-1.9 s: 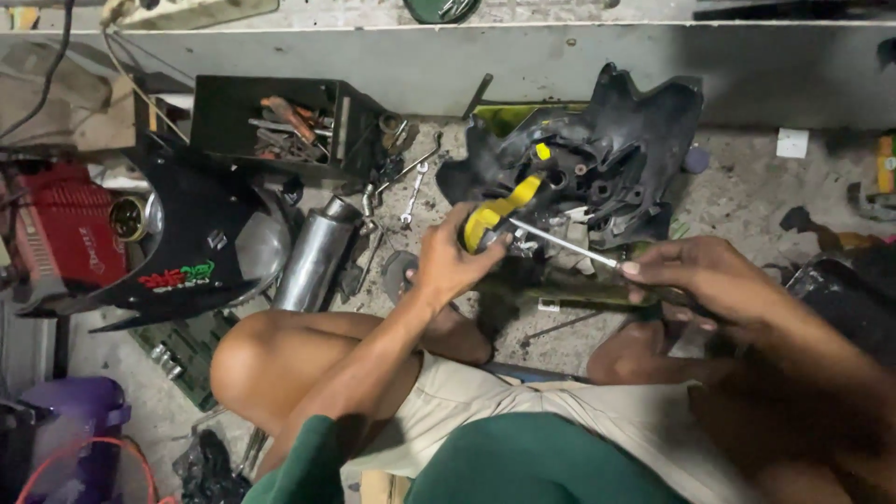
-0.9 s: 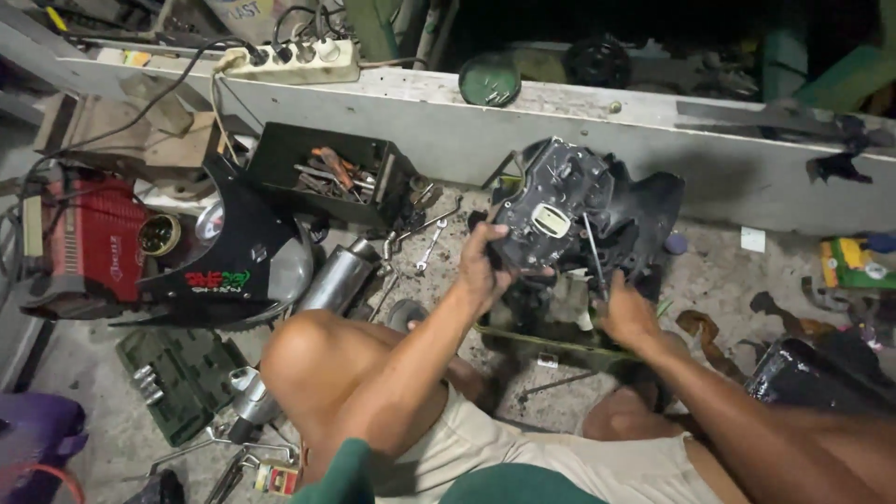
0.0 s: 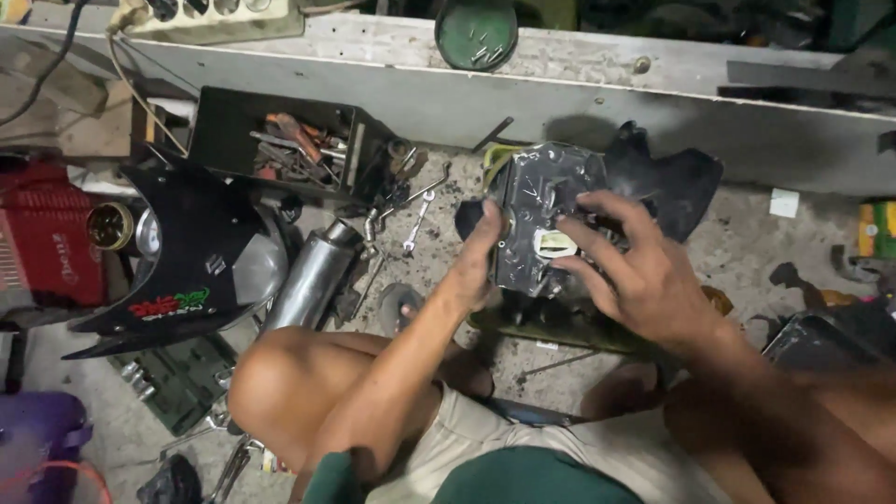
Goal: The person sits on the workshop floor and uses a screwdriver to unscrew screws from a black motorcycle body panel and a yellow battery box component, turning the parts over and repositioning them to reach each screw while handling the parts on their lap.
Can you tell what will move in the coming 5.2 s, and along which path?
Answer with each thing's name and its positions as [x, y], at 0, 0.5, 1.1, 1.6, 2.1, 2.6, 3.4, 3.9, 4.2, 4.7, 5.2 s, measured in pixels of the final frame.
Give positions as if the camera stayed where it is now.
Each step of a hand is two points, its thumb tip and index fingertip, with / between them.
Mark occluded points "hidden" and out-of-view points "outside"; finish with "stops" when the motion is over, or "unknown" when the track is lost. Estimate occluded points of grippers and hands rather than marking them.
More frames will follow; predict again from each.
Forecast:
grey plastic housing with white connector: [550, 217] [541, 214] [537, 216] [539, 212] [535, 211] [539, 214] [537, 221] [541, 223] [535, 225] [558, 209] [527, 229]
yellow-edged front cover: hidden [484, 225] [492, 217] [501, 222] hidden hidden hidden hidden [485, 226] [510, 244] [484, 233]
left hand: [487, 200]/[528, 193] [480, 200]/[508, 196] [476, 199]/[514, 181] [479, 205]/[511, 180] [497, 238]/[513, 202] [483, 239]/[516, 191] [475, 224]/[512, 224] [471, 216]/[515, 190] [463, 212]/[513, 190] [453, 214]/[516, 188] [448, 216]/[504, 186]
right hand: [566, 254]/[560, 222] [571, 244]/[568, 215] [566, 246]/[557, 215] [570, 243]/[561, 214] [623, 211]/[625, 175] [553, 316]/[561, 212] [551, 312]/[555, 226] [553, 313]/[566, 222] [549, 312]/[563, 220] [549, 304]/[558, 216] [549, 313]/[557, 227]

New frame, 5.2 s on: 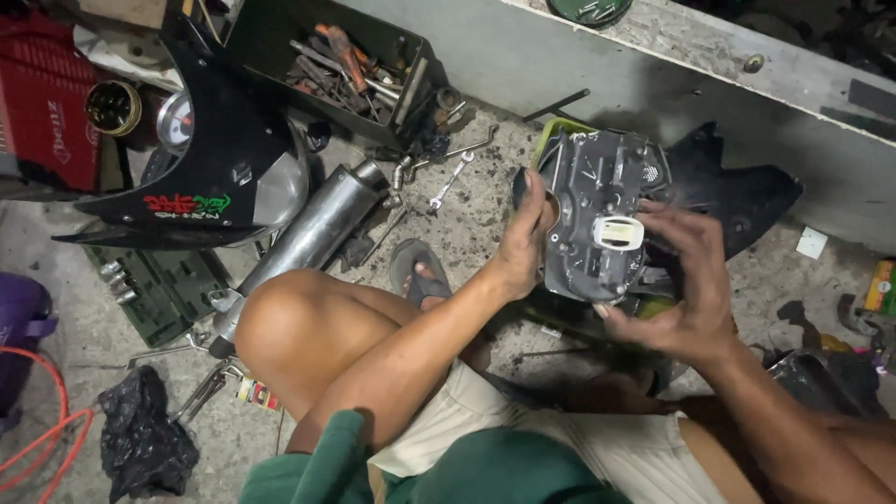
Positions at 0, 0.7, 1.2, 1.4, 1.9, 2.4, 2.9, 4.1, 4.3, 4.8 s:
grey plastic housing with white connector: [605, 214] [607, 218] [605, 222] [601, 226] [601, 231] [620, 220] [616, 176] [603, 172] [597, 174] [617, 218]
yellow-edged front cover: [552, 207] [553, 212] [570, 192] [577, 183] [597, 160] hidden hidden hidden hidden hidden
left hand: [527, 179]/[581, 162] [533, 181]/[571, 163] [549, 174]/[571, 163] [542, 177]/[582, 173] [583, 236]/[596, 209] [589, 186]/[600, 225] [554, 238]/[568, 164] [553, 219]/[574, 156] [546, 208]/[575, 158] [610, 218]/[574, 214]
right hand: [601, 307]/[645, 219] [604, 311]/[653, 222] [593, 310]/[640, 233] [591, 309]/[632, 239] [596, 305]/[621, 251] [602, 300]/[643, 232] [597, 267]/[651, 180] [595, 263]/[637, 171] [595, 265]/[633, 173] [700, 117]/[706, 71]

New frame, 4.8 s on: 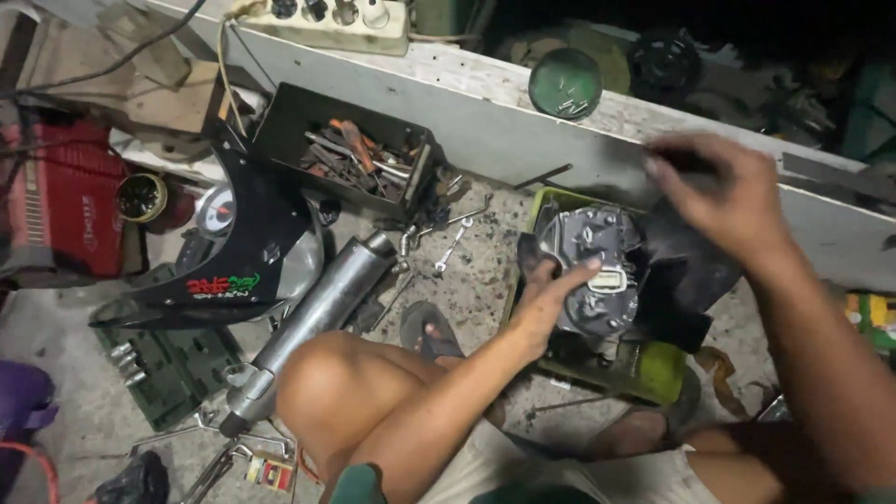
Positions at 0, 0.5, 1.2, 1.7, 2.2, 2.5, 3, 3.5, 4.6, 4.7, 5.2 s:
grey plastic housing with white connector: [595, 267] [571, 272] [591, 280] [601, 296] [596, 304] [599, 307] [600, 317] [566, 285] [552, 272] [551, 270] [545, 267]
yellow-edged front cover: hidden hidden hidden [581, 265] [579, 277] [583, 280] [587, 288] hidden hidden hidden hidden
long screwdriver with dark handle: hidden hidden hidden hidden hidden hidden hidden [626, 299] [651, 307] [648, 319] [660, 292]
left hand: [590, 268]/[558, 266] [569, 269]/[545, 269] [585, 288]/[573, 293] [607, 326]/[586, 290] [600, 332]/[583, 285] [601, 332]/[585, 288] [605, 348]/[584, 305] [582, 290]/[565, 299] [563, 283]/[543, 269] [561, 280]/[540, 266] [556, 277]/[538, 276]
right hand: [650, 183]/[648, 148] [573, 92]/[576, 81] [626, 119]/[626, 105] [655, 279]/[648, 276] [640, 291]/[633, 284] [638, 293]/[631, 282] [622, 302]/[634, 287] [629, 331]/[641, 343] [671, 280]/[646, 285] [661, 285]/[629, 293] [682, 357]/[688, 300]

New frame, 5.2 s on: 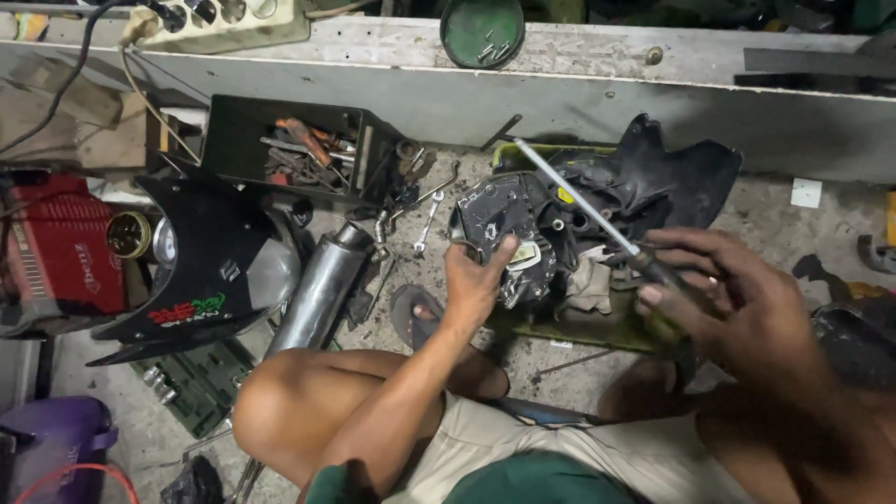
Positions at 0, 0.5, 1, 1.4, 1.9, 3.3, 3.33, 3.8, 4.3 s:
grey plastic housing with white connector: [505, 232] [494, 231] [491, 232] [493, 234] [488, 235] [466, 234] stops
yellow-edged front cover: hidden [464, 202] [466, 203] [466, 208] [464, 211] [439, 211] stops
long screwdriver with dark handle: [623, 242] [610, 260] [612, 263] [611, 268] [611, 271] [602, 255] [602, 259] [599, 258] [595, 255]
left hand: [516, 242]/[502, 243] [518, 246]/[500, 230] [511, 252]/[487, 227] [504, 255]/[481, 220] [505, 251]/[470, 218] [488, 246]/[438, 209] stops
right hand: [653, 312]/[655, 246] [655, 323]/[652, 273] [658, 320]/[652, 273] [667, 324]/[653, 279] [667, 338]/[672, 288] [698, 298]/[736, 268] [709, 293]/[728, 272] [695, 295]/[696, 274] [664, 309]/[684, 280]

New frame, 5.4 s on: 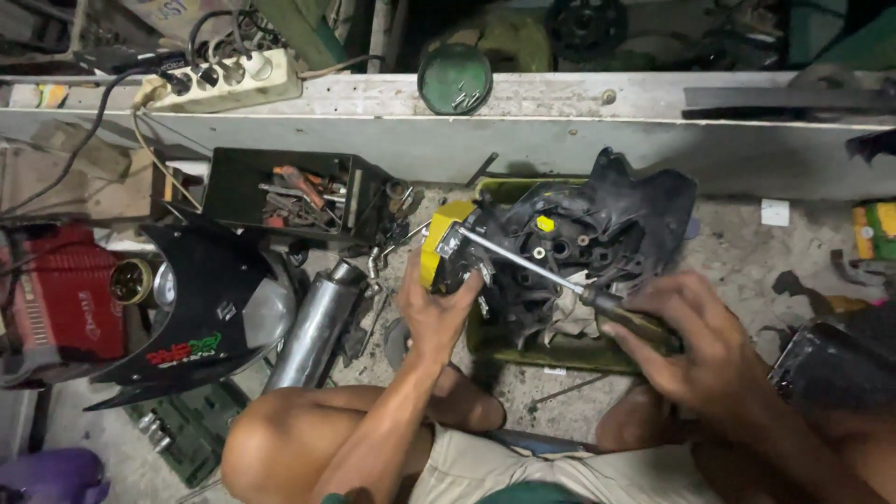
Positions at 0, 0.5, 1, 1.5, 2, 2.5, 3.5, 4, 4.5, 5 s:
grey plastic housing with white connector: [461, 256] [474, 250] [473, 255] [474, 258] [480, 257] [476, 263] [441, 237] [465, 240] [479, 250] [479, 246]
yellow-edged front cover: [437, 237] [450, 232] [450, 234] [453, 237] [459, 236] [454, 242] hidden hidden hidden hidden
long screwdriver with dark handle: [568, 286] [584, 281] [576, 290] [570, 299] [572, 302] [571, 317] [622, 252] [591, 240] [465, 278] [465, 278]
left hand: [475, 273]/[439, 243] [483, 271]/[438, 238] [483, 271]/[436, 238] [484, 275]/[444, 236] [490, 278]/[448, 235] [488, 282]/[451, 240] [447, 233]/[429, 230] [483, 253]/[464, 234] [427, 268]/[448, 249] [455, 265]/[433, 238]
right hand: [616, 338]/[631, 303] [626, 333]/[641, 301] [618, 326]/[628, 299] [607, 336]/[617, 309] [612, 346]/[622, 312] [619, 334]/[596, 318] [647, 275]/[634, 246] [617, 271]/[616, 245] [498, 303]/[503, 296] [501, 285]/[506, 289]

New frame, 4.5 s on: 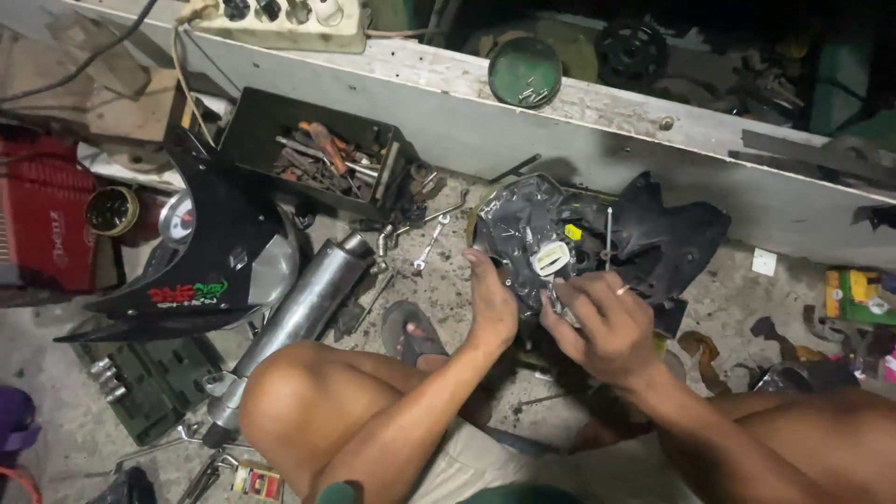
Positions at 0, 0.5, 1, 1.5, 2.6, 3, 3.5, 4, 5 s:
grey plastic housing with white connector: [532, 241] [528, 238] [531, 237] [517, 242] [529, 251] [552, 272] [556, 278] [558, 281] [560, 290]
left hand: [474, 249]/[486, 237] [492, 253]/[472, 223] [470, 243]/[486, 225] [519, 235]/[503, 233] [523, 255]/[520, 248] [549, 282]/[543, 252] [556, 290]/[550, 271] [562, 295]/[548, 276] [554, 310]/[552, 285]
right hand: [547, 295]/[556, 289] [553, 278]/[559, 283] [549, 280]/[556, 284] [614, 166]/[615, 164] [598, 223]/[597, 214] [592, 282]/[593, 271] [593, 284]/[593, 265] [596, 291]/[596, 272] [593, 313]/[594, 292]

